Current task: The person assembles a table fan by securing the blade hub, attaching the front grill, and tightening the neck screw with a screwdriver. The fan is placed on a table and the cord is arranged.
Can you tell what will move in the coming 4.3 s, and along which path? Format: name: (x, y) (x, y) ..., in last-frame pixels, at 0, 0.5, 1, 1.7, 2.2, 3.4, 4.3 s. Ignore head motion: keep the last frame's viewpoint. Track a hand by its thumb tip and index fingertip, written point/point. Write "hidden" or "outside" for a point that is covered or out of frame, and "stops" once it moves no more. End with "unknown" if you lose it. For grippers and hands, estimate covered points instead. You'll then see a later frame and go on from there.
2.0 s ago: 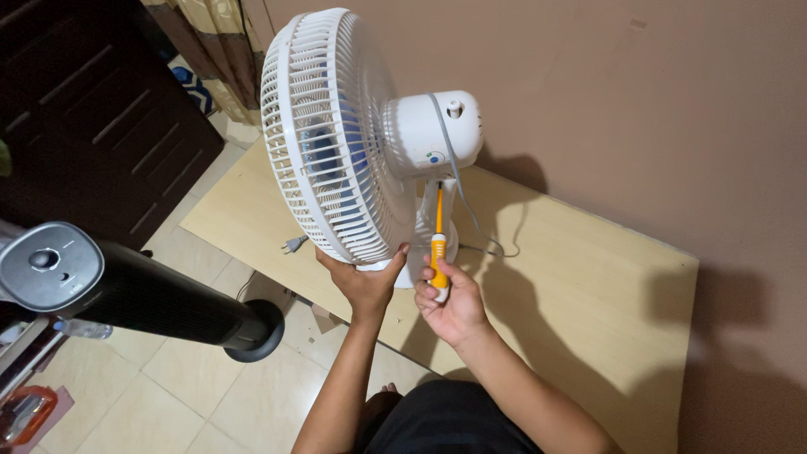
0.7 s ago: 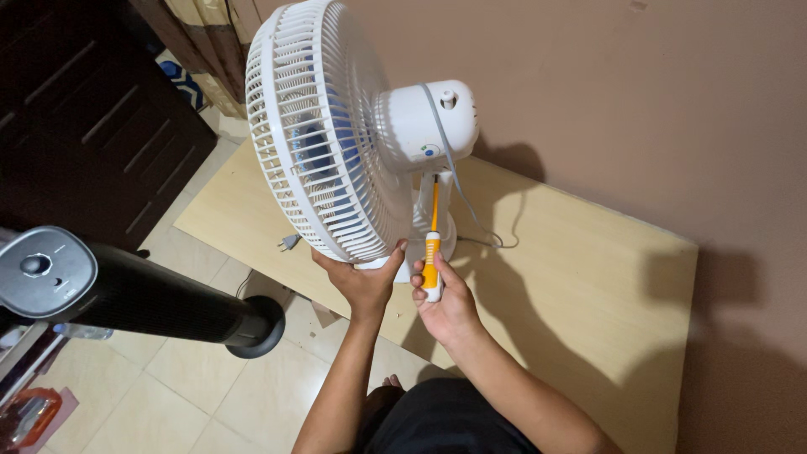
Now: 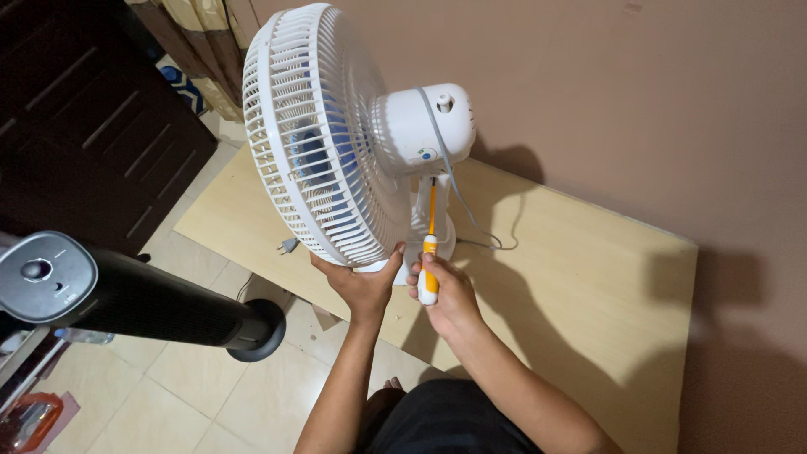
left hand: (400, 247)/(318, 235) (400, 247)/(317, 236) (400, 247)/(317, 236) (398, 247)/(317, 235) (397, 249)/(318, 236) (395, 257)/(299, 256) (391, 246)/(305, 230)
right hand: (429, 258)/(422, 259) (433, 249)/(423, 258) (441, 241)/(430, 256) (431, 237)/(419, 259) (438, 239)/(428, 261) (424, 235)/(411, 258) (432, 233)/(424, 262)

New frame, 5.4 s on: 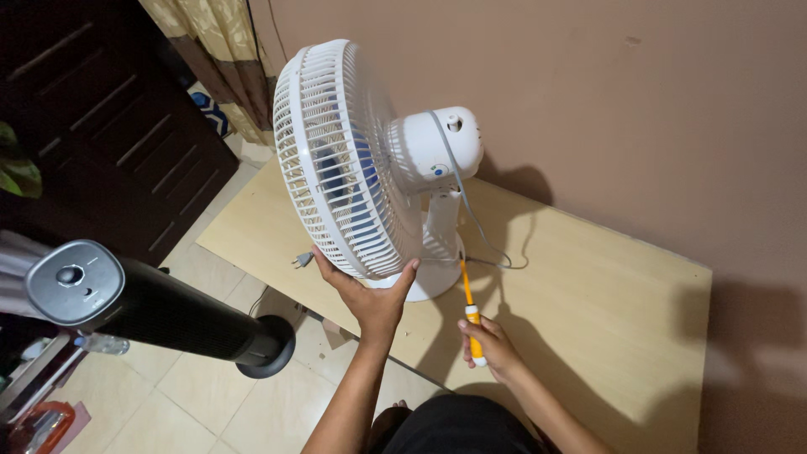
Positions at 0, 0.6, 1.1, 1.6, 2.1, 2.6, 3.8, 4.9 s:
orange and white screwdriver: (472, 311) (454, 274) (450, 260) (440, 258) (430, 253) (428, 253) (547, 322) (547, 333)
left hand: (413, 263)/(314, 249) (413, 258)/(318, 245) (410, 261)/(316, 248) (408, 261)/(317, 247) (408, 260)/(321, 244) (405, 259)/(325, 245) (419, 305)/(349, 294) (450, 214)/(446, 210)
right hand: (462, 322)/(465, 331) (451, 283)/(445, 294) (447, 268)/(441, 281) (434, 265)/(428, 276) (423, 255)/(416, 263) (436, 240)/(421, 267) (548, 331)/(553, 320) (549, 345)/(560, 330)

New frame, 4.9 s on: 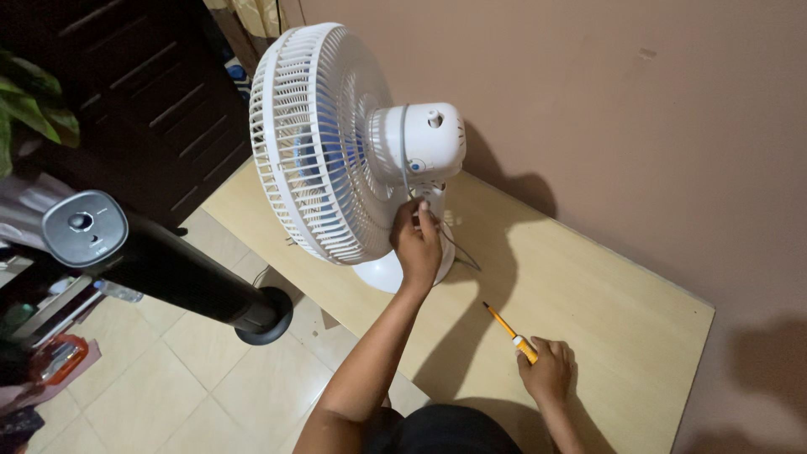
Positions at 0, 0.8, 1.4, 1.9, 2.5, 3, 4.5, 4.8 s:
white table fan: (356, 154) (359, 153) (356, 157) (356, 157) (365, 150) (365, 153) (366, 154) (372, 152)
left hand: (426, 205)/(424, 201) (441, 213)/(417, 200) (445, 276)/(419, 252) (400, 309)/(382, 283) (340, 284)/(319, 258) (337, 270)/(316, 242) stops
right hand: (520, 354)/(534, 341) (515, 360)/(532, 340) (498, 342)/(522, 321) (462, 218)/(486, 183) (433, 97)/(438, 95) (432, 102)/(436, 103) (433, 104)/(443, 113) (433, 106)/(461, 97)

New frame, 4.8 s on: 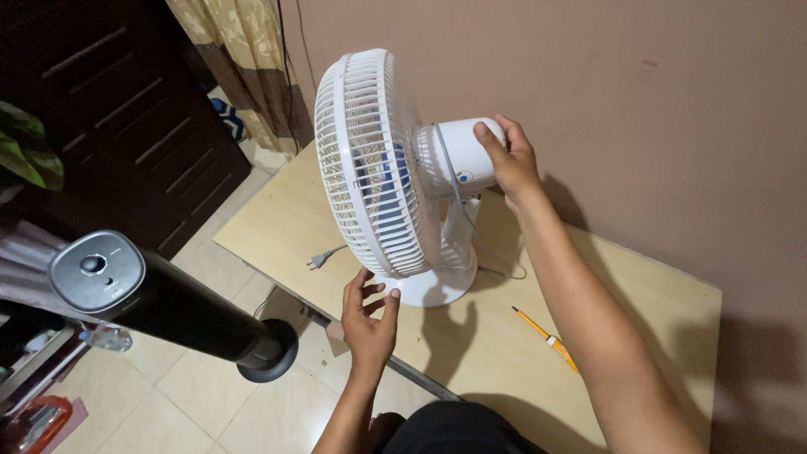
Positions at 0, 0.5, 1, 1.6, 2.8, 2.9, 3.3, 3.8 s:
left hand: (395, 291)/(371, 265) (386, 307)/(350, 278) (485, 366)/(483, 302) (469, 314)/(504, 301) (379, 304)/(373, 322) (366, 296)/(362, 309) (330, 293)/(332, 286) (288, 263)/(305, 245)
right hand: (482, 128)/(495, 118) (521, 181)/(524, 159) (511, 296)/(463, 271) (488, 352)/(478, 300) (460, 275)/(455, 282) (454, 273)/(448, 279) (453, 282)/(449, 271) (468, 301)/(479, 259)

